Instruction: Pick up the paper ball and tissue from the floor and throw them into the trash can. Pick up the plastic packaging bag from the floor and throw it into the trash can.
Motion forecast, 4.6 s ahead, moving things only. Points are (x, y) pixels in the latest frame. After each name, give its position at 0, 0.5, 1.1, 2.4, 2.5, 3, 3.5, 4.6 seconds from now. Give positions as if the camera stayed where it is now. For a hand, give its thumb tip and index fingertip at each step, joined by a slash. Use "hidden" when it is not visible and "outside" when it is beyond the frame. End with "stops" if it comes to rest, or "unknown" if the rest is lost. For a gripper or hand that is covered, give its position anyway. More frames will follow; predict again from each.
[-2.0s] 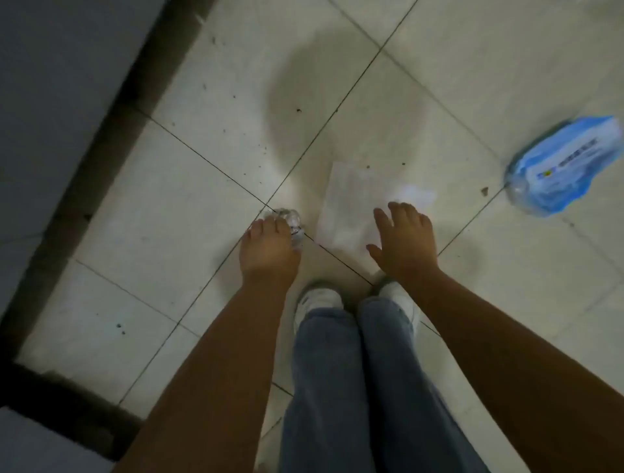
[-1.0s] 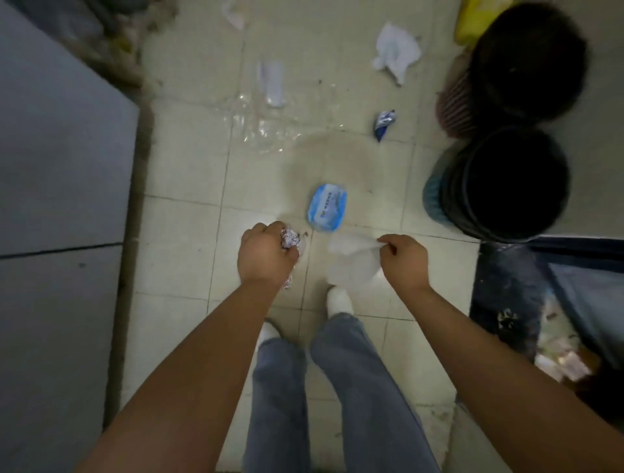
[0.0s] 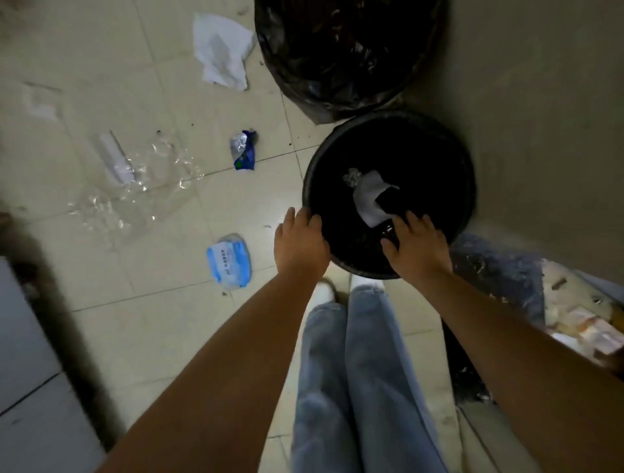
light blue plastic packaging bag: (229, 261) (229, 261) (229, 261) (183, 264) (175, 265) (243, 305) (505, 237) (366, 188)
clear plastic film: (138, 192) (138, 192) (138, 192) (138, 201) (126, 208) (136, 245) (382, 223) (377, 218)
left hand: (321, 231)/(312, 206) (77, 227)/(40, 182) (110, 239)/(106, 215) (132, 237)/(135, 238) (119, 239)/(121, 245) (68, 175)/(85, 151) (430, 179)/(438, 195) (306, 172)/(318, 150)
right hand: (385, 238)/(396, 212) (147, 202)/(188, 157) (177, 267)/(193, 247) (195, 252)/(201, 258) (188, 257)/(193, 266) (259, 380)/(270, 381) (555, 304)/(554, 295) (349, 213)/(364, 205)

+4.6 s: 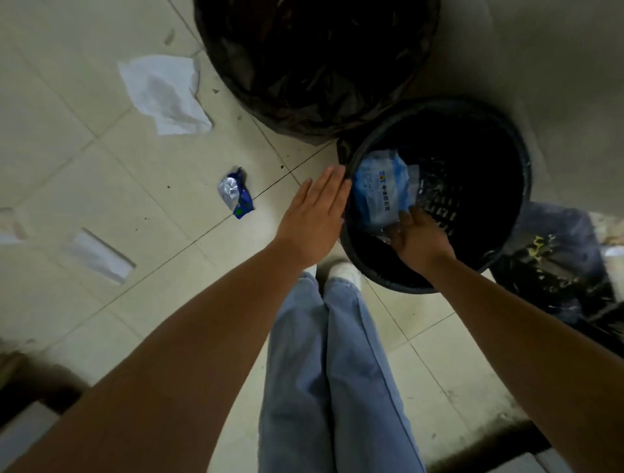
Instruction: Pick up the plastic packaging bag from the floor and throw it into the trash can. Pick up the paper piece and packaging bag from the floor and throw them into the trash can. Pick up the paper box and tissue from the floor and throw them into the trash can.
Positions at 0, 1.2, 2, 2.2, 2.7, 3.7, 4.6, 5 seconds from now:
folded white paper piece: (99, 257) (99, 257) (73, 221) (95, 214) (430, 178) hidden hidden hidden
dark blue and silver foil wrapper: (235, 192) (235, 192) (166, 178) (329, 221) (519, 255) (384, 176) stops
left hand: (338, 212)/(338, 178) (102, 278)/(67, 275) (34, 230)/(46, 211) (26, 212)/(67, 190) (399, 209)/(400, 197) (48, 214)/(17, 165) outside (9, 239)/(15, 242)
right hand: (392, 229)/(400, 211) (207, 230)/(233, 216) (155, 212)/(146, 228) (294, 271)/(292, 286) (525, 295)/(504, 300) (133, 184)/(170, 96) outside/(1, 171) (24, 205)/(53, 182)

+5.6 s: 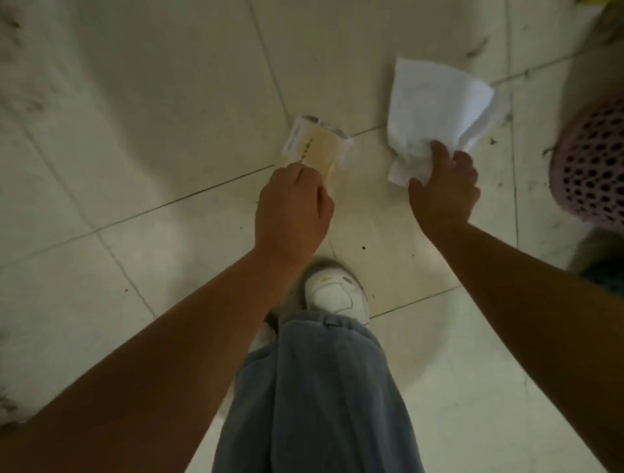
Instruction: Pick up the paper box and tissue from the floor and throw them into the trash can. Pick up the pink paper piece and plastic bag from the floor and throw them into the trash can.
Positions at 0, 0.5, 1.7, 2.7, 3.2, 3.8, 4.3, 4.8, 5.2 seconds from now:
small white and yellow paper box: (316, 148) (622, 296) hidden hidden hidden hidden hidden hidden hidden
wrinkled white tissue: (437, 115) (542, 329) outside stops
left hand: (318, 191)/(309, 205) (587, 364)/(543, 340) outside outside outside unknown
right hand: (418, 178)/(436, 146) outside/(606, 388) outside outside outside unknown

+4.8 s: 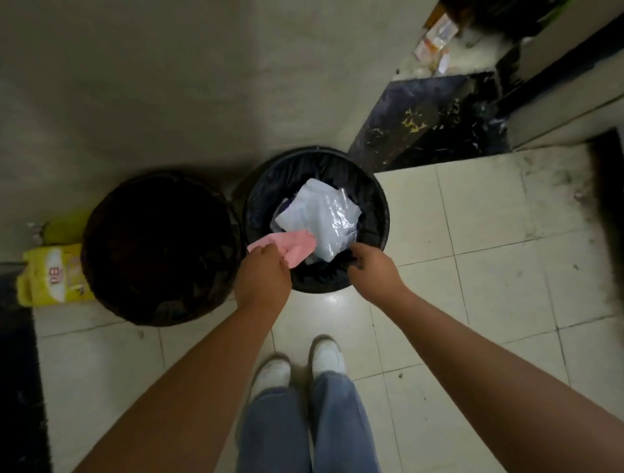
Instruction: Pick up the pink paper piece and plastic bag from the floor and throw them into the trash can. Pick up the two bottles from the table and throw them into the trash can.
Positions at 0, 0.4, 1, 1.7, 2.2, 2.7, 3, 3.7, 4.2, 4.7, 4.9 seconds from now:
white plastic bottle: hidden hidden hidden hidden hidden hidden hidden hidden hidden (129, 278) (159, 278)
left hand: (280, 258)/(273, 259) (327, 229)/(331, 198) unknown
right hand: (356, 267)/(348, 256) (420, 243)/(427, 210) unknown

